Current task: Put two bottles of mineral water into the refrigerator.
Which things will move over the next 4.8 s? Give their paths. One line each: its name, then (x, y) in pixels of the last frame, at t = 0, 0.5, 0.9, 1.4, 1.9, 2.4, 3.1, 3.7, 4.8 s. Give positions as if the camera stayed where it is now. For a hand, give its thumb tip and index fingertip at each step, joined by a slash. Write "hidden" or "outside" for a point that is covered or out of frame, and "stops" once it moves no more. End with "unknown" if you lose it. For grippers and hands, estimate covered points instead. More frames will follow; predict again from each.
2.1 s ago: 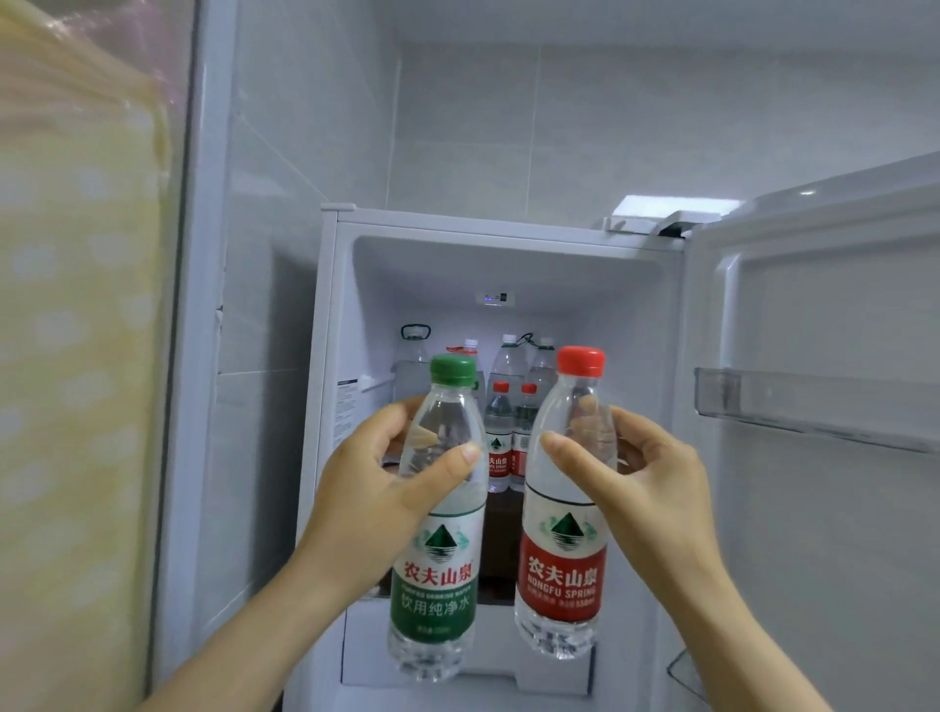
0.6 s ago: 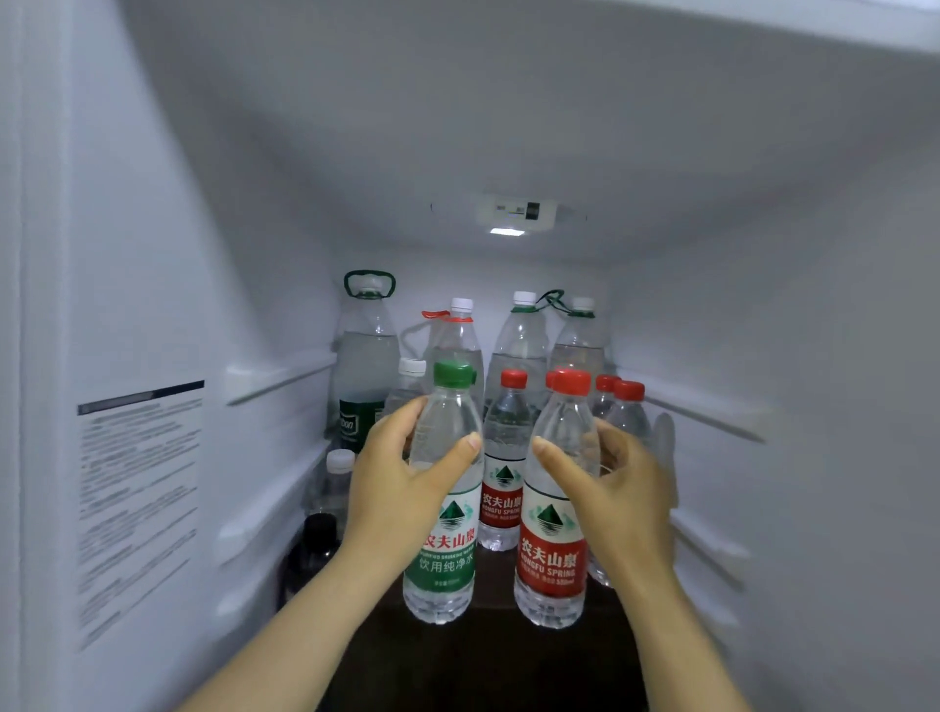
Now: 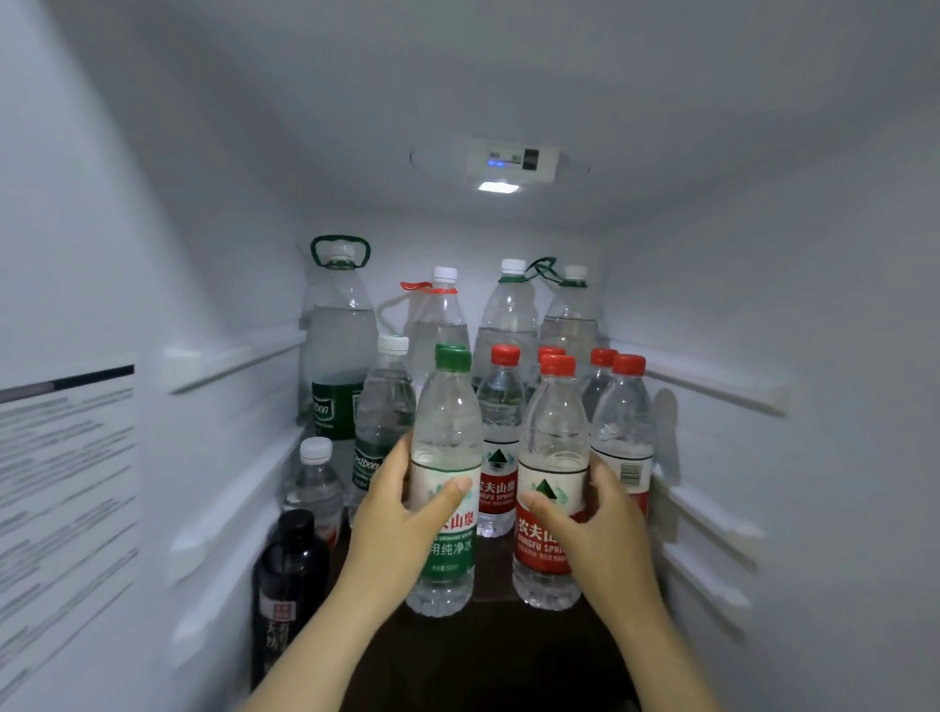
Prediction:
green-capped water bottle: (445, 482) (443, 482) (444, 482) (461, 474) (496, 466) (510, 465) (497, 468) (497, 468) hidden
red-capped water bottle: (552, 484) (547, 481) (547, 468) (558, 461) (558, 461) (565, 460) (553, 468) (553, 468) hidden
left hand: (470, 479)/(440, 422) (466, 489)/(431, 433) (467, 487)/(434, 429) (483, 479)/(448, 426) (512, 469)/(461, 425) (523, 467)/(485, 431) (520, 545)/(508, 460) outside unknown
right hand: (522, 496)/(553, 450) (520, 510)/(558, 461) (522, 489)/(561, 462) (533, 488)/(582, 474) (539, 499)/(581, 474) (552, 505)/(587, 482) (594, 578)/(601, 514) outside unknown

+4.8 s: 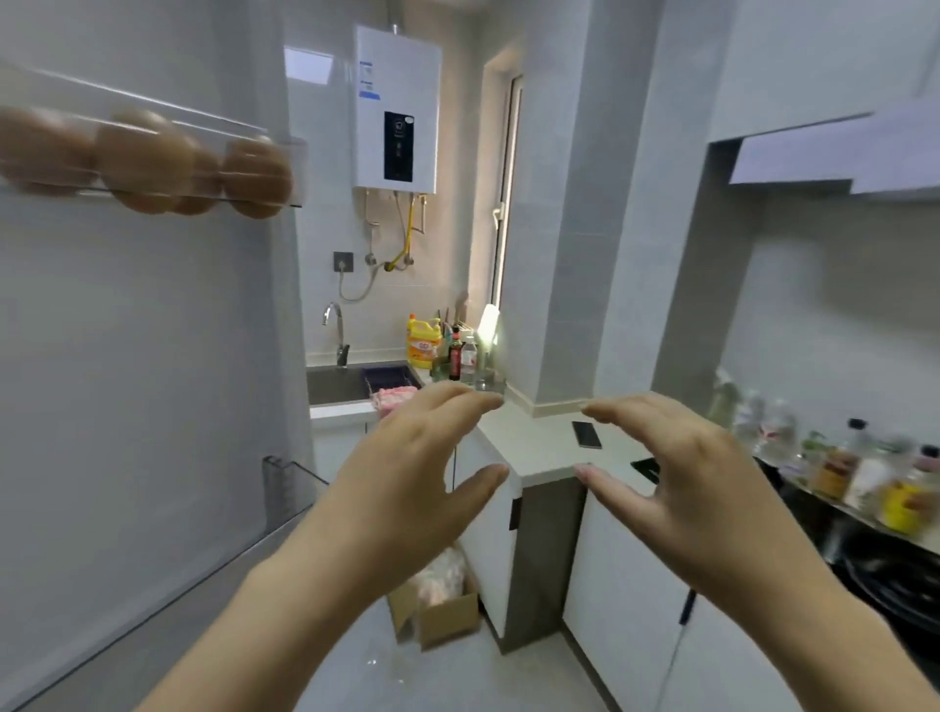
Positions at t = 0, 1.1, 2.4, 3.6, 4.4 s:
left hand: (517, 459)/(520, 378) outside outside outside outside
right hand: (576, 481)/(575, 414) outside outside outside outside

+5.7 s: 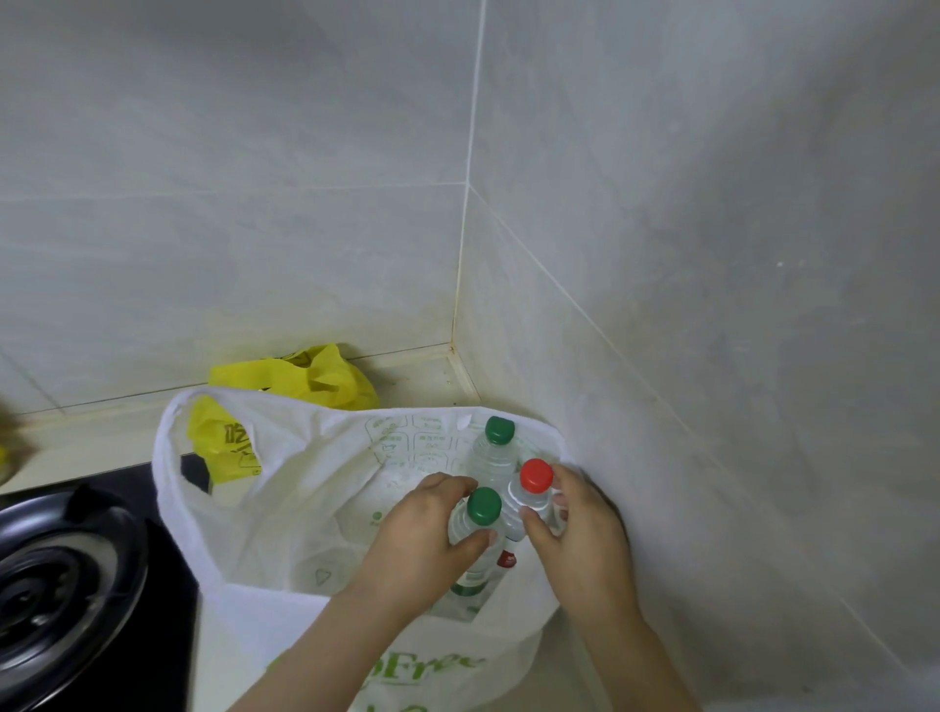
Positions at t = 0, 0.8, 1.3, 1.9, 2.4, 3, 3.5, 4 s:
green-capped water bottle: (474, 546) (463, 542) (401, 497) outside hidden hidden hidden hidden
red-capped water bottle: (526, 508) (517, 511) (493, 484) (319, 240) hidden hidden hidden hidden
left hand: (492, 526)/(486, 480) (480, 526)/(483, 504) (427, 466)/(420, 434) outside unknown
right hand: (525, 507)/(535, 470) (513, 493)/(516, 484) (491, 448)/(498, 435) outside unknown

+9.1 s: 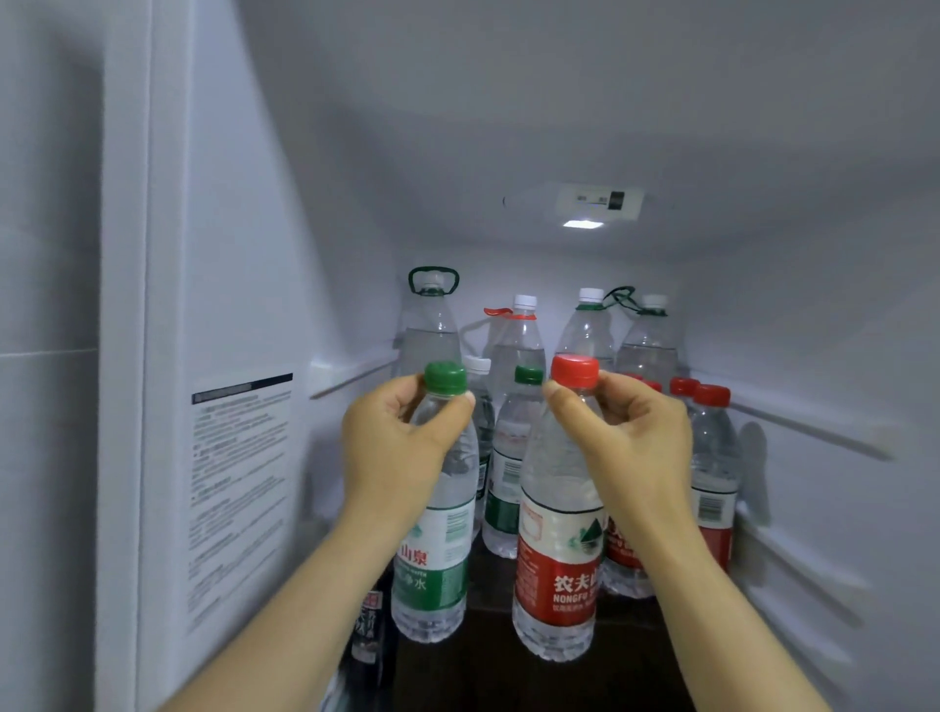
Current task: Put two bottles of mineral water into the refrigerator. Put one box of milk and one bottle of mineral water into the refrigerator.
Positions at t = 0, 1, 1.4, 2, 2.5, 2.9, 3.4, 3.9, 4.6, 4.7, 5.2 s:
green-capped water bottle: (438, 506) (429, 498) (430, 496) (446, 482) (465, 474) (468, 473) (463, 473) (463, 473) hidden hidden hidden
red-capped water bottle: (562, 511) (522, 471) (521, 484) (521, 486) (524, 486) (523, 486) (525, 497) (525, 497) (525, 497) hidden hidden
left hand: (471, 394)/(473, 385) (461, 397)/(459, 386) (461, 397)/(459, 386) (476, 384)/(476, 374) (483, 382)/(487, 383) (484, 383)/(487, 380) (474, 393)/(446, 372) (564, 408)/(550, 347) outside unknown
right hand: (549, 384)/(551, 382) (506, 373)/(523, 383) (499, 385)/(522, 380) (505, 396)/(530, 380) (509, 394)/(534, 377) (511, 393)/(536, 381) (522, 375)/(553, 349) (660, 393)/(692, 337) unknown

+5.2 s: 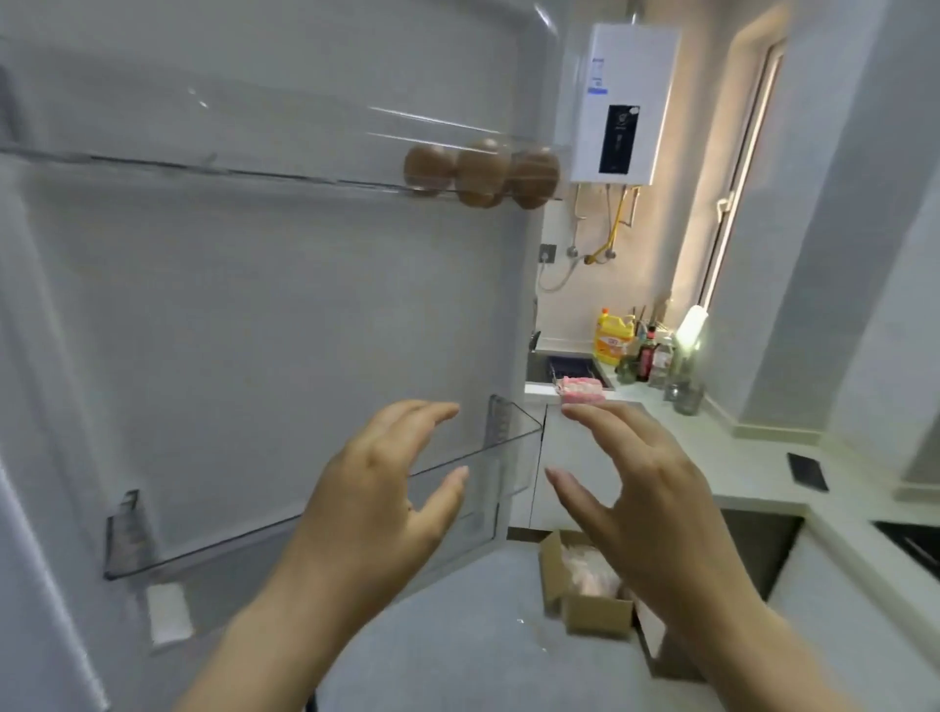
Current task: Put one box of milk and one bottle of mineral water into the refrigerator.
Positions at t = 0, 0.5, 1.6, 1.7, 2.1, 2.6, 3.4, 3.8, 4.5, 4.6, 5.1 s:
left hand: (469, 465)/(469, 401) (719, 533)/(717, 480) outside outside unknown
right hand: (543, 479)/(558, 409) (795, 571)/(809, 522) unknown

